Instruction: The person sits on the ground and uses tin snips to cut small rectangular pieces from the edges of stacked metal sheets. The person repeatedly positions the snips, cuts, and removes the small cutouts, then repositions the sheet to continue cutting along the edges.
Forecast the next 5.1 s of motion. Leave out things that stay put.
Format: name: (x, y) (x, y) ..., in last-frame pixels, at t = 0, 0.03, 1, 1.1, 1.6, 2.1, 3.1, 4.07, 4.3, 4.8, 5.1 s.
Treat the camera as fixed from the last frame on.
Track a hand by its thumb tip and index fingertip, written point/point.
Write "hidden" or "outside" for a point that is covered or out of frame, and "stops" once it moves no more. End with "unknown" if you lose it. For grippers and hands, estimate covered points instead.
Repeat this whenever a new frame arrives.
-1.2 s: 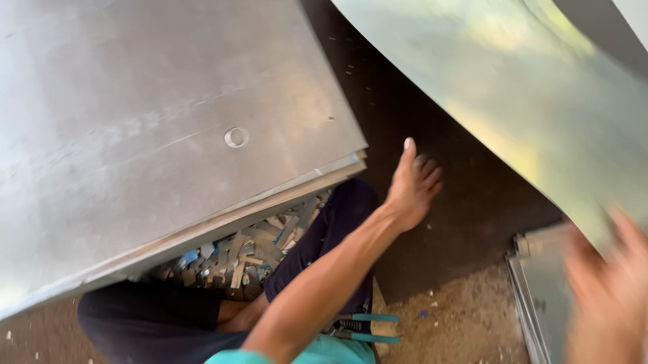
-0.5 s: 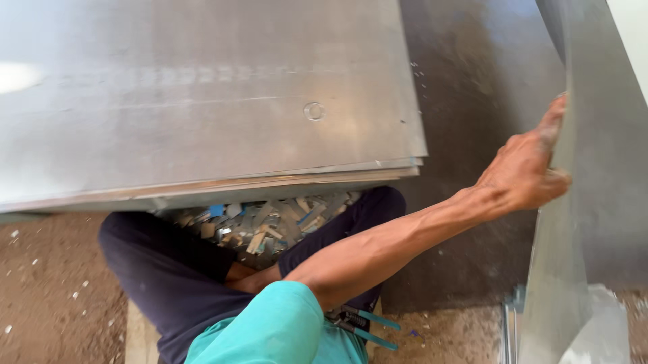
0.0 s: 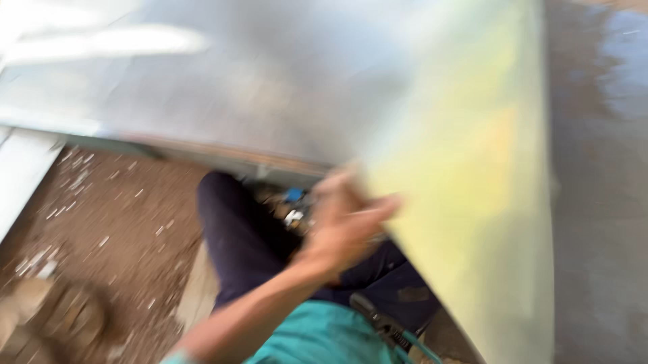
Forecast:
large metal sheet with corner hole: (415, 131) (403, 129) (361, 176) (369, 176) (376, 188) (380, 192) (385, 201) (386, 208) (383, 206) (386, 214) (337, 215)
teal-handled tin snips: (390, 329) (390, 329) (390, 329) (390, 329) (390, 329) (390, 329) (390, 329) (390, 329) (390, 329) (416, 341) (403, 313)
small dark rectangular template: hidden hidden hidden hidden hidden (513, 321) (497, 296) (467, 315) (461, 319) (447, 297) (439, 285)
left hand: (407, 193)/(400, 177) (373, 197)/(367, 185) (437, 260)/(492, 245) (428, 251)/(481, 243) (431, 250)/(477, 243) (422, 250)/(475, 246) (440, 248)/(476, 242) (440, 259)/(476, 251) (438, 292)/(460, 283) (376, 250)/(375, 251) (293, 257)/(293, 243)
right hand: (572, 297)/(576, 303) (566, 296)/(570, 304) (436, 323)/(444, 318) (471, 317)/(482, 316) (476, 279)/(484, 273) (522, 326)/(516, 306) (501, 295)/(510, 290) (508, 290)/(506, 290) (459, 314)/(470, 300) outside outside/(430, 360)

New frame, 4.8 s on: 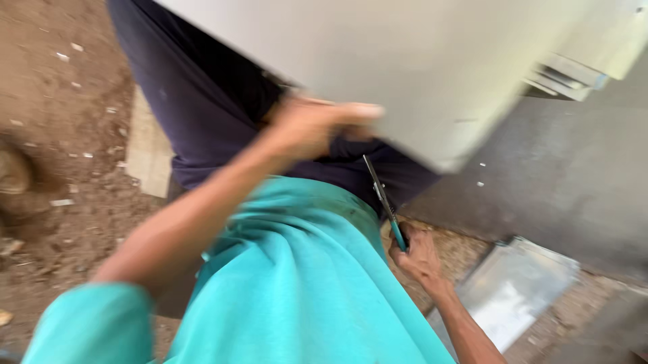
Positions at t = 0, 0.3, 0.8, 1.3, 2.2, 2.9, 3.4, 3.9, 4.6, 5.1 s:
large metal sheet with corner hole: (395, 56) (313, 48) (267, 56) (306, 65) (342, 68) (346, 58) (330, 49) (316, 32) (323, 21) (297, 13)
teal-handled tin snips: (386, 202) (386, 187) (305, 153) (347, 155) (398, 191) (409, 171) (417, 153) (392, 200) (403, 196) (406, 194)
small dark rectangular template: (426, 159) (421, 146) (421, 146) (421, 146) hidden hidden hidden hidden hidden hidden
small rectangular metal cutout: hidden hidden hidden hidden hidden hidden (450, 124) (464, 113) (471, 104) hidden
left hand: (370, 113)/(366, 111) (244, 112)/(241, 89) (258, 140)/(267, 115) (262, 121)/(274, 110) (416, 136)/(413, 134) (416, 135)/(406, 143) (405, 138)/(394, 144) (449, 143)/(471, 132) (455, 133)/(469, 114) (414, 135)/(414, 128)
right hand: (397, 246)/(396, 238) (406, 232)/(399, 221) (364, 209)/(354, 192) (399, 205)/(400, 205) (359, 233)/(358, 202) (364, 206)/(359, 200) (370, 192)/(365, 185) (366, 237)/(363, 231) (374, 237)/(370, 232) (377, 236)/(372, 231)

